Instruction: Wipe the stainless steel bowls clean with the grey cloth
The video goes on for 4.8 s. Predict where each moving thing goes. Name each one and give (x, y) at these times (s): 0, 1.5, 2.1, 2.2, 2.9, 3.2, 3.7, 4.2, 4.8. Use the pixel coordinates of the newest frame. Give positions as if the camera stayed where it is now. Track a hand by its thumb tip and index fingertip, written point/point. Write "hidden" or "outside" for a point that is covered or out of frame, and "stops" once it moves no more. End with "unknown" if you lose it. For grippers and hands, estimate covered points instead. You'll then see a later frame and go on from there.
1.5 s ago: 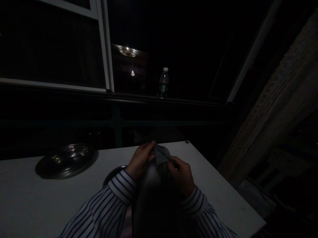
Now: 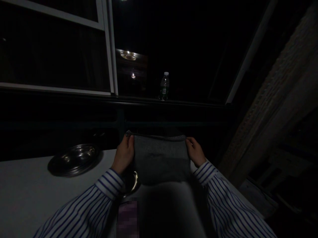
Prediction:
grey cloth: (161, 159) (159, 159) (150, 165) (151, 162) (154, 165) (152, 167) (149, 167) stops
left hand: (134, 136)/(136, 135) (142, 139)/(143, 142) (156, 139)/(157, 138) (147, 134)/(146, 133) (145, 157)/(139, 147) (145, 158)/(146, 152) (142, 150)/(141, 152) (141, 167)/(143, 160) (147, 170)/(148, 157)
right hand: (186, 140)/(182, 141) (183, 157)/(181, 155) (157, 160)/(153, 156) (159, 157)/(156, 154) (164, 151)/(164, 148) (161, 165)/(160, 153) (159, 163)/(158, 155) (161, 166)/(161, 166) (155, 171)/(150, 156)

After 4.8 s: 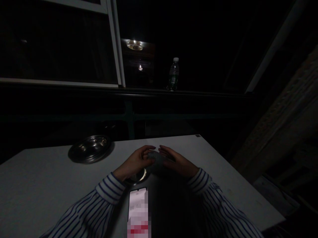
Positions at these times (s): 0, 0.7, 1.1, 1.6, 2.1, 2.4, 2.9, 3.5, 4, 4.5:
grey cloth: (158, 161) (168, 158) (165, 160) (157, 154) (143, 143) (136, 141) stops
small stainless steel bowl: (138, 174) (137, 166) (136, 162) (134, 156) (132, 143) (125, 138) (122, 138) (121, 137) (122, 136) (125, 134)
right hand: (164, 164)/(158, 148) (171, 152)/(169, 151) (171, 152)/(166, 153) (161, 145)/(159, 144) (144, 151)/(139, 142) (136, 148)/(132, 142) (131, 150)/(129, 142) (130, 151)/(125, 143) (132, 151)/(130, 141) (132, 153)/(130, 144)

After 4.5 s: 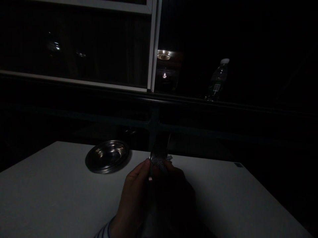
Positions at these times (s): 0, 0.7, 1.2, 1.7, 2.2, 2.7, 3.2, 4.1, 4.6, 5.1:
grey cloth: (160, 164) (165, 165) (162, 164) (166, 163) (163, 163) (162, 165) (166, 163) (172, 163) (167, 163) (166, 164)
small stainless steel bowl: (156, 162) (161, 164) (160, 165) (159, 167) (157, 165) (157, 165) (159, 165) (166, 166) (162, 167) (159, 166)
left hand: (153, 161)/(160, 161) (159, 162)/(169, 161) unknown
right hand: (155, 180)/(154, 166) (163, 177)/(159, 163) (162, 177)/(157, 163) (161, 175)/(160, 161) (159, 175)/(156, 161) (160, 177)/(158, 162) (164, 175)/(161, 161) (173, 170)/(170, 158) (168, 173)/(165, 161) (160, 176)/(159, 161)

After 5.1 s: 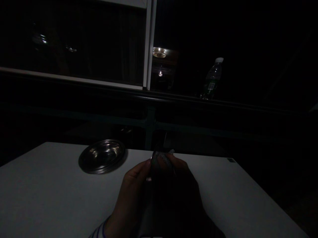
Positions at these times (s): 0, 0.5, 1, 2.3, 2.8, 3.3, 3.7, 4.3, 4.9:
small stainless steel bowl: (156, 164) (156, 163) (161, 166) (157, 168) (153, 158) (160, 162) (159, 161) (158, 162) (164, 165)
left hand: (154, 162)/(161, 163) (154, 164)/(160, 164) (159, 167)/(164, 170) (156, 164)/(163, 171) (148, 164)/(154, 163) (155, 164)/(163, 176) (154, 162)/(160, 169) (155, 165)/(161, 169) (161, 172)/(165, 171)
right hand: (157, 174)/(156, 159) (161, 174)/(158, 158) (165, 172)/(164, 160) (159, 176)/(158, 161) (151, 179)/(148, 169) (162, 173)/(164, 156) (162, 172)/(161, 157) (160, 174)/(157, 161) (168, 167)/(164, 158)

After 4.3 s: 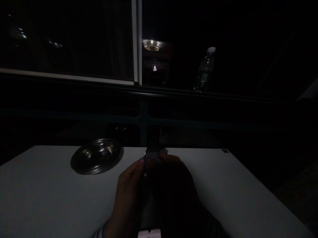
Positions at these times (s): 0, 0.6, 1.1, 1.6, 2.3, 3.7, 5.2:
grey cloth: (156, 159) (162, 156) (160, 158) (155, 159) (157, 159) (158, 159) (155, 160)
small stainless steel bowl: (151, 158) (158, 161) (154, 162) (151, 163) (152, 164) (151, 163) (149, 165)
left hand: (149, 162)/(155, 165) (155, 168)/(159, 167) (152, 165)/(157, 164) (149, 163)/(154, 163) (152, 165)/(157, 165) (149, 162)/(155, 164) (148, 160)/(155, 157)
right hand: (154, 170)/(150, 157) (162, 163)/(158, 153) (157, 168)/(155, 155) (154, 171)/(151, 158) (157, 169)/(156, 156) (156, 168)/(155, 155) (152, 171)/(152, 155)

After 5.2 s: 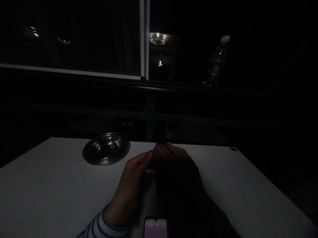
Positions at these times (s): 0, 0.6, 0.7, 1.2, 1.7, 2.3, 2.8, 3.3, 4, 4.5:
grey cloth: (162, 153) (162, 154) (161, 154) (161, 154) (165, 155) (167, 151) (168, 150) (159, 154) (167, 150) (168, 151)
small stainless steel bowl: (157, 158) (158, 158) (157, 157) (156, 158) (160, 159) (157, 156) (157, 153) (154, 154) (160, 151) (160, 154)
left hand: (156, 153)/(163, 151) (157, 154)/(163, 152) (156, 153)/(162, 151) (156, 154)/(163, 153) (159, 156)/(166, 155) (152, 150)/(159, 156) (150, 148)/(158, 153) (153, 151)/(158, 151) (158, 155)/(164, 151) (160, 155)/(165, 151)
right hand: (160, 164)/(159, 148) (162, 163)/(160, 149) (160, 164)/(158, 149) (160, 164)/(160, 148) (166, 159)/(164, 148) (165, 158)/(164, 146) (165, 160)/(165, 147) (156, 166)/(155, 150) (165, 160)/(164, 146) (163, 163)/(164, 148)

